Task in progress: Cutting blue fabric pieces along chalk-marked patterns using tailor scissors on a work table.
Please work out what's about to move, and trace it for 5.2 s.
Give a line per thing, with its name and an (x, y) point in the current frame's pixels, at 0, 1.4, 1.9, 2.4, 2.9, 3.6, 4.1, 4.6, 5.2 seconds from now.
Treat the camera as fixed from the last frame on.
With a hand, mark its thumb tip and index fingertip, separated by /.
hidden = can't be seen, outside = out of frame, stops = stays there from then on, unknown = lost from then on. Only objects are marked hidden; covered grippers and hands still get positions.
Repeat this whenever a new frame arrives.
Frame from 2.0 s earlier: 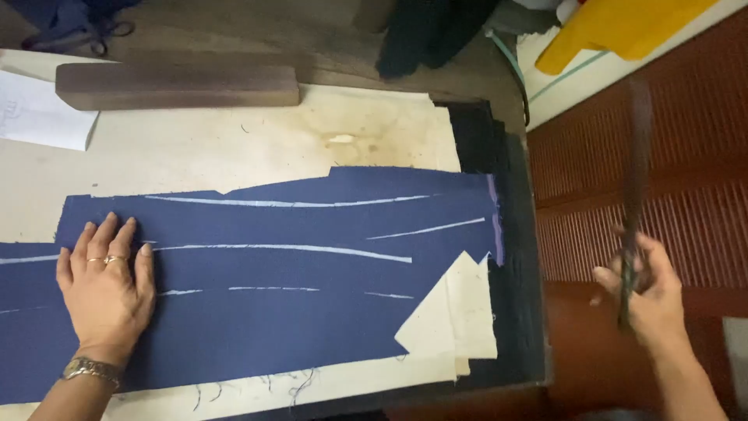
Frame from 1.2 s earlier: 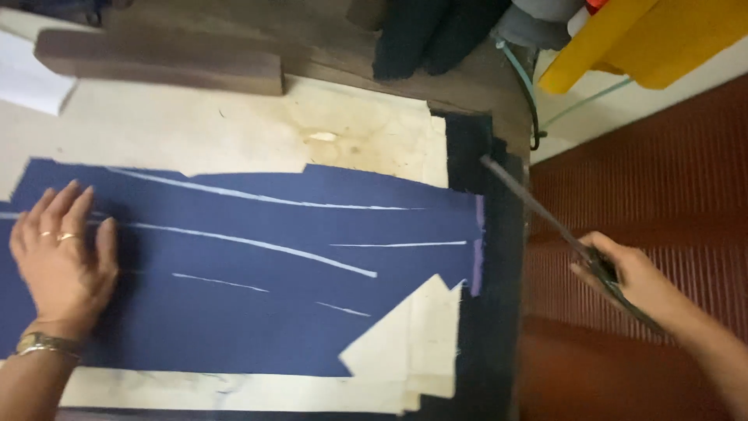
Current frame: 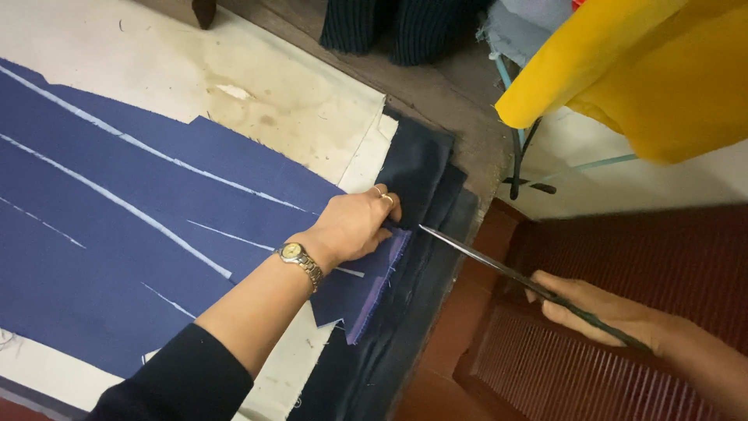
green-handled tailor scissors: (532, 285) (476, 260) (479, 262) (457, 259) (451, 258) (459, 261) (436, 253) (421, 252) (421, 253)
left hand: (383, 234)/(391, 220) (359, 306)/(361, 267) (358, 305)/(362, 265) (359, 307)/(361, 266) (358, 306)/(360, 266) (351, 304)/(353, 263) (308, 281)/(314, 243) stops
right hand: (538, 306)/(531, 312) (479, 278)/(485, 284) (482, 284)/(493, 286) (461, 275)/(450, 271) (450, 276)/(464, 282) (461, 278)/(473, 286) (435, 272)/(448, 278) (413, 267)/(416, 278) (416, 267)/(433, 282)

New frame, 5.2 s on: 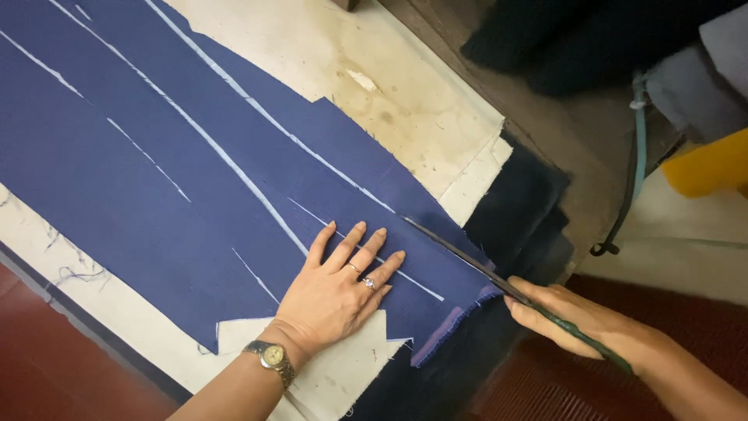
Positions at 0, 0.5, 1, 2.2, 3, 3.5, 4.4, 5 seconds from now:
green-handled tailor scissors: (512, 291) (483, 275) (482, 278) (484, 253) (450, 247) (441, 244) (418, 233) (405, 223)
left hand: (388, 289)/(404, 254) (389, 288)/(404, 251) (386, 287)/(402, 250) (389, 288)/(402, 247) (301, 223)/(317, 188) (302, 221)/(317, 184) (298, 220)/(314, 183) (296, 217)/(312, 180)
right hand: (505, 305)/(517, 325) (472, 288)/(473, 304) (468, 289)/(470, 300) (470, 264)/(477, 236) (435, 260)/(456, 275) (424, 258)/(452, 269) (401, 250)/(426, 259) (387, 239)/(411, 251)

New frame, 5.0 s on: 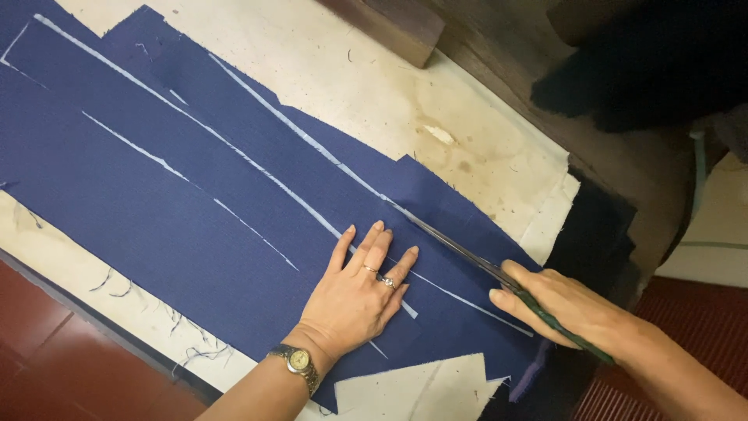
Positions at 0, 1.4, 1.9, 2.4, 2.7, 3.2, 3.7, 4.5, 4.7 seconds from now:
green-handled tailor scissors: (503, 278) (482, 277) (478, 275) (473, 272) (461, 264) (458, 264) (447, 255) (436, 249) (425, 241)
left hand: (407, 287)/(418, 250) (339, 250)/(370, 232) (343, 255)/(368, 222) (344, 251)/(356, 220) (344, 251)/(358, 220) (340, 251)/(356, 219) stops
right hand: (490, 296)/(510, 304) (470, 301)/(489, 305) (463, 296)/(488, 296) (459, 295)/(485, 294) (446, 286)/(477, 285) (440, 281)/(467, 285) (431, 274)/(458, 279) (420, 268)/(443, 271) (403, 255)/(429, 260)

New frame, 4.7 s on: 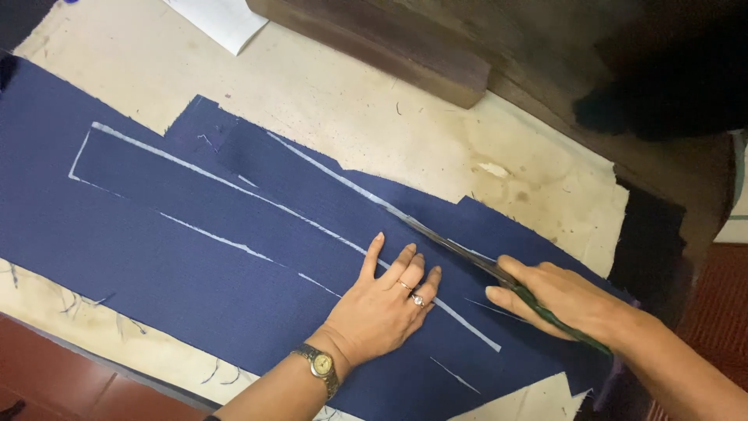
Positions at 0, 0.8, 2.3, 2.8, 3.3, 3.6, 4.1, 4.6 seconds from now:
green-handled tailor scissors: (505, 278) (504, 277) (454, 253) (436, 244) (433, 243) (415, 233) (414, 230) (390, 218)
left hand: (431, 309)/(441, 271) (418, 304)/(422, 261) (327, 256)/(332, 212) (325, 256)/(331, 211) (314, 223)/(312, 196) (307, 203)/(270, 153) (301, 200)/(256, 145) (302, 199)/(250, 143)
right hand: (487, 296)/(511, 296) (488, 297)/(510, 296) (439, 269)/(470, 277) (419, 261)/(449, 269) (417, 261)/(444, 272) (401, 253)/(432, 261) (400, 246)/(431, 256) (369, 229)/(401, 243)

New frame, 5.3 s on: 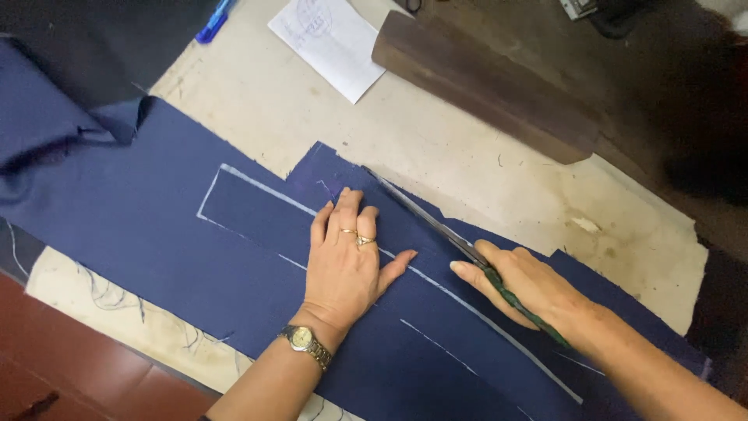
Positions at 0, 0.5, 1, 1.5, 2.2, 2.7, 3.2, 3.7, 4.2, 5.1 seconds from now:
green-handled tailor scissors: (473, 256) (697, 370) outside outside outside outside outside outside outside outside
long blue fabric offcut strip: (561, 264) (555, 275) (613, 262) outside hidden hidden hidden hidden hidden hidden
left hand: (416, 251)/(372, 213) (489, 255)/(487, 234) (637, 250)/(637, 245) outside outside/(672, 401) outside/(731, 416) (669, 411)/(698, 401) (669, 414)/(693, 401) (667, 414)/(693, 400) (681, 416)/(702, 399)
right hand: (454, 264)/(491, 282) (678, 381)/(681, 400) outside outside outside outside outside outside outside outside

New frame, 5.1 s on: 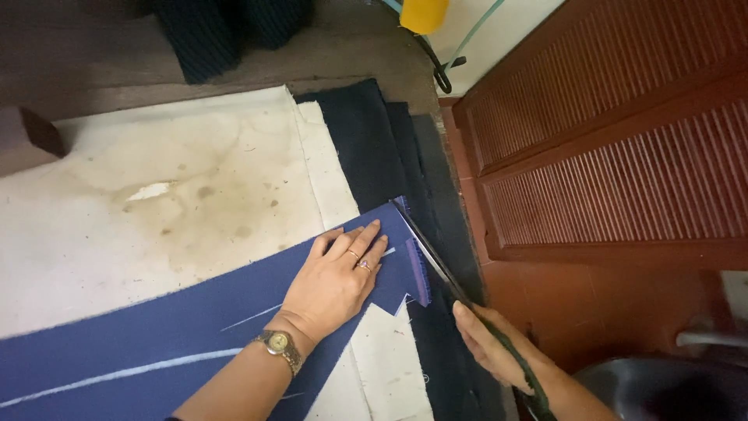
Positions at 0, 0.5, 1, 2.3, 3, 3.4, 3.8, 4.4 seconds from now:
green-handled tailor scissors: (467, 305) (482, 284) (498, 259) (511, 184) (496, 187) (494, 185) (494, 186) (499, 192)
left hand: (378, 269)/(386, 237) (408, 201)/(397, 195) outside (407, 292)/(392, 255) (410, 293)/(392, 256) (410, 295)/(391, 256) (409, 295)/(390, 257) (436, 283)/(413, 276)

